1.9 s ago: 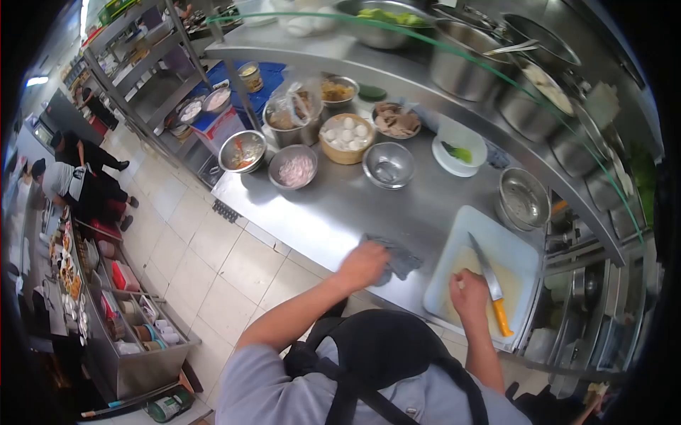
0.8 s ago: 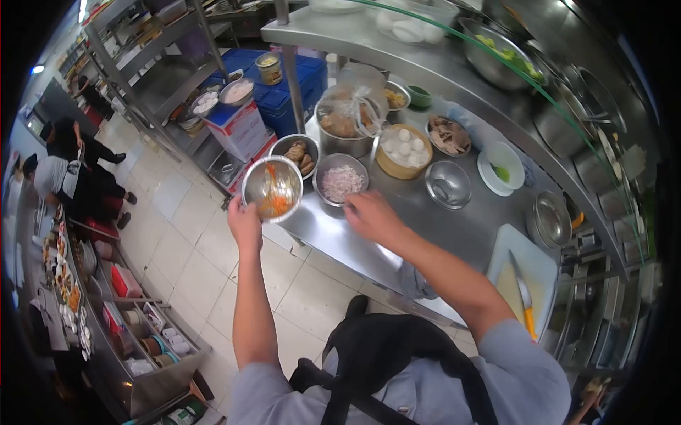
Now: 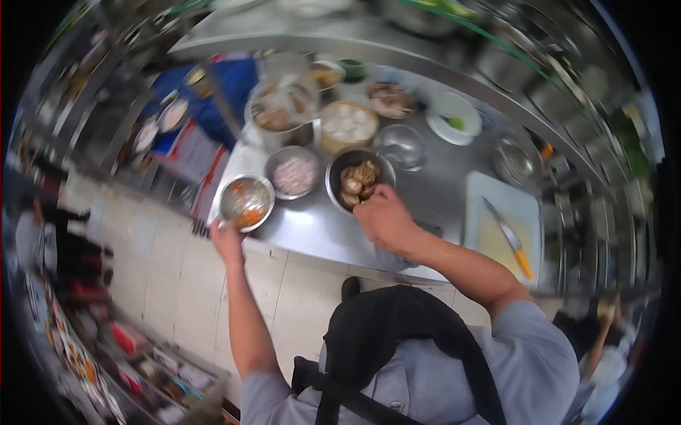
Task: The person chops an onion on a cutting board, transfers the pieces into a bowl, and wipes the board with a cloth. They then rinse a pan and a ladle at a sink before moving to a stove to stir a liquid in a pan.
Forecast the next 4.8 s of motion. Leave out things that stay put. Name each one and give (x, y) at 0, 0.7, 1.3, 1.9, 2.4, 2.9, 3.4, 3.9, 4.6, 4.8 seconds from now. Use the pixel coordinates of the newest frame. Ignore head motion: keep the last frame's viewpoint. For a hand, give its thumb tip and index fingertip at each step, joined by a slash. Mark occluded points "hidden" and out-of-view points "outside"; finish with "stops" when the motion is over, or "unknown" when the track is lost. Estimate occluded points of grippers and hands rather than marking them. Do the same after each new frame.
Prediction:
steel bowl of brown mushrooms: (360, 180) (463, 209) stops
white plastic bag with red print: (417, 81) (417, 81) (417, 81) (417, 81) (417, 81) (417, 81) (417, 81) (417, 81) (408, 76) (432, 39)
left hand: (229, 219)/(219, 216) (416, 260)/(421, 249) (563, 229)/(567, 212) (570, 199)/(567, 198) (565, 201)/(558, 198) (557, 198)/(553, 204) (523, 97)/(518, 98) (489, 77)/(486, 84) (411, 72)/(411, 76) (439, 36)/(434, 38)
right hand: (362, 220)/(363, 220) (467, 265)/(471, 252) (553, 317)/(550, 313) (539, 318)/(538, 319) (551, 201)/(551, 203) (533, 146)/(533, 148) (493, 94)/(493, 98) (419, 43)/(416, 45) (445, 65)/(442, 67) (434, 64)/(429, 66)

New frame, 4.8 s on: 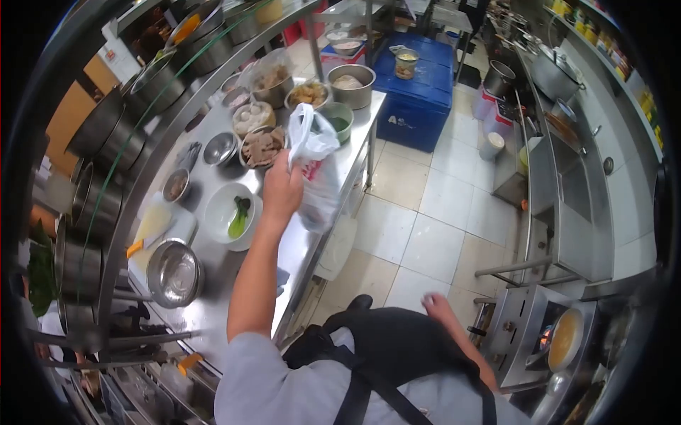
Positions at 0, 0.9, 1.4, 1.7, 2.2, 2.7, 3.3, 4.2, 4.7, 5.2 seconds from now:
steel ladle with wooden handle: (537, 398) (535, 392) (534, 389) (530, 384) (542, 398) (548, 375) (543, 374) (534, 405) (515, 418) (513, 419)
left hand: (295, 161)/(292, 154) (238, 293)/(220, 270) (446, 334)/(454, 325) (534, 354)/(525, 359) (541, 336)/(534, 341) (546, 324)/(539, 328) (526, 303)/(517, 309) (494, 340)/(491, 347) (441, 346)/(445, 347) (407, 372)/(403, 366)
right hand: (419, 300)/(423, 297) (362, 303)/(358, 303) (499, 388)/(496, 390) (513, 383)/(510, 383) (513, 413)/(513, 415) (528, 399)/(529, 400) (519, 394)/(517, 395) (516, 405)/(516, 403) (496, 420)/(495, 420) (459, 417)/(458, 420)

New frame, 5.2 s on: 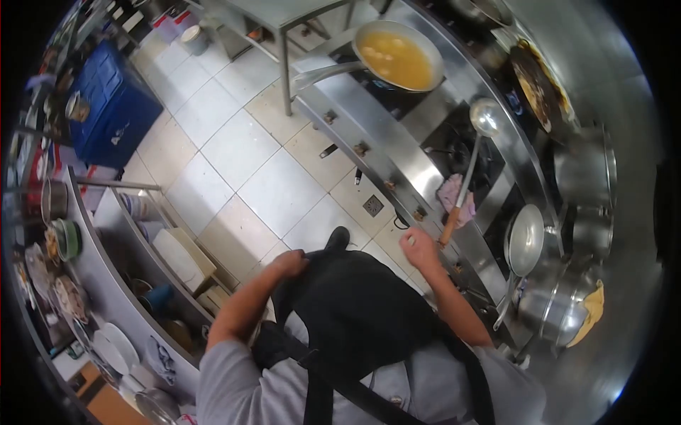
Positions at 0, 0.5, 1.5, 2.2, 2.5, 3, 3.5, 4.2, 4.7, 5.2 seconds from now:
steel ladle with wooden handle: (470, 165) (470, 165) (470, 165) (478, 158) (437, 46) outside outside outside outside outside
grey frying pan with black handle: hidden hidden (286, 231) (211, 259) (172, 193) (131, 76) (139, 12) outside stops
left hand: (307, 263)/(302, 260) (274, 278)/(276, 276) (303, 283)/(308, 286) (240, 293)/(240, 297) (190, 229)/(193, 231) (131, 122)/(136, 124) (125, 46)/(129, 48) outside (136, 0)/(135, 4) outside/(136, 3)
right hand: (402, 236)/(407, 237) (330, 146)/(333, 148) (311, 295)/(315, 290) (458, 188)/(459, 187) (433, 127)/(438, 118) outside outside outside outside outside

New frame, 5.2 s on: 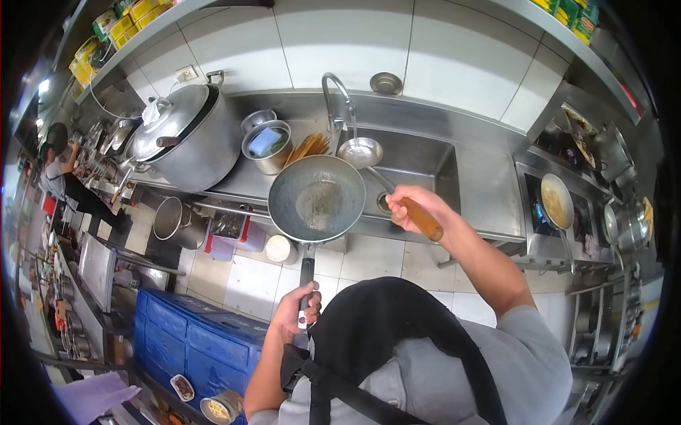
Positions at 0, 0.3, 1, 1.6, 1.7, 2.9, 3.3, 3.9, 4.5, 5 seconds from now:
grey frying pan with black handle: (316, 199) (316, 199) (318, 198) (317, 198) (316, 198) (304, 229) (306, 225) (309, 205) (321, 194) (319, 194)
left hand: (310, 283)/(315, 289) (310, 282)/(315, 288) (310, 282)/(315, 288) (311, 282)/(316, 287) (311, 282)/(316, 288) (317, 267)/(322, 279) (328, 266)/(329, 278) (326, 275)/(327, 289) (322, 273)/(327, 280) (323, 275)/(323, 283)
right hand: (394, 198)/(397, 199) (390, 198)/(393, 198) (387, 200)/(390, 200) (390, 196)/(394, 196) (389, 196)/(393, 195) (400, 182)/(398, 178) (396, 187)/(392, 178) (400, 193)/(410, 199) (395, 196)/(400, 197) (411, 208)/(409, 208)

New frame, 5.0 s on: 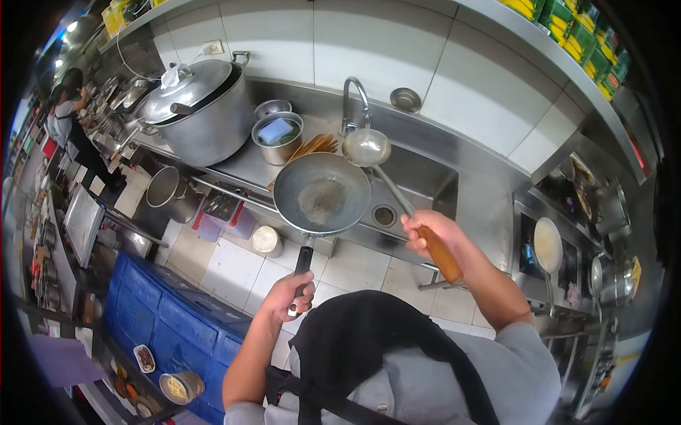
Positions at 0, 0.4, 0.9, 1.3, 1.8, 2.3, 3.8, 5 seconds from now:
steel ladle with wooden handle: (397, 194) (392, 218) (394, 204) (396, 203) (393, 195) (389, 190) (384, 191) (383, 183)
right hand: (410, 224)/(408, 224) (405, 263)/(404, 257) (418, 260)/(424, 250) (400, 215)/(401, 216) (397, 204)/(398, 205) (396, 198)/(396, 200) (390, 203)/(395, 203) (390, 195)/(395, 196)

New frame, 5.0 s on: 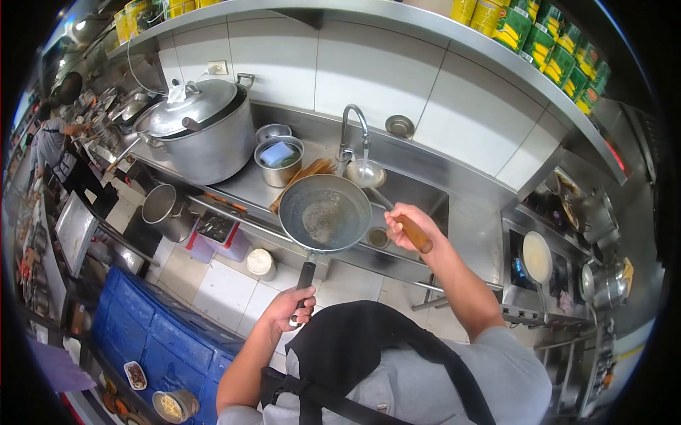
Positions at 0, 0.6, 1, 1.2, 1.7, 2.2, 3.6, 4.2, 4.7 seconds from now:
steel ladle with wooden handle: (384, 202) (387, 227) (386, 228) (394, 218) (394, 218) (392, 217) (395, 207) (395, 206) (415, 257)
grey frying pan with black handle: (325, 214) (325, 212) (326, 212) (327, 211) (331, 210) (332, 210) (329, 214) (329, 214) (358, 234)
left hand: (312, 287)/(309, 295) (313, 287)/(309, 294) (313, 288)/(311, 293) (314, 287)/(310, 293) (315, 284)/(308, 295) (314, 286)/(309, 293) (314, 292)/(310, 296) (312, 297)/(306, 298) (329, 323)/(321, 320)
right hand: (391, 213)/(395, 213) (399, 263)/(399, 258) (417, 280)/(419, 266) (423, 268)/(425, 255) (398, 225)/(400, 228) (396, 226)/(397, 228) (402, 217)/(402, 220) (403, 218)/(402, 220) (414, 304)/(417, 301)

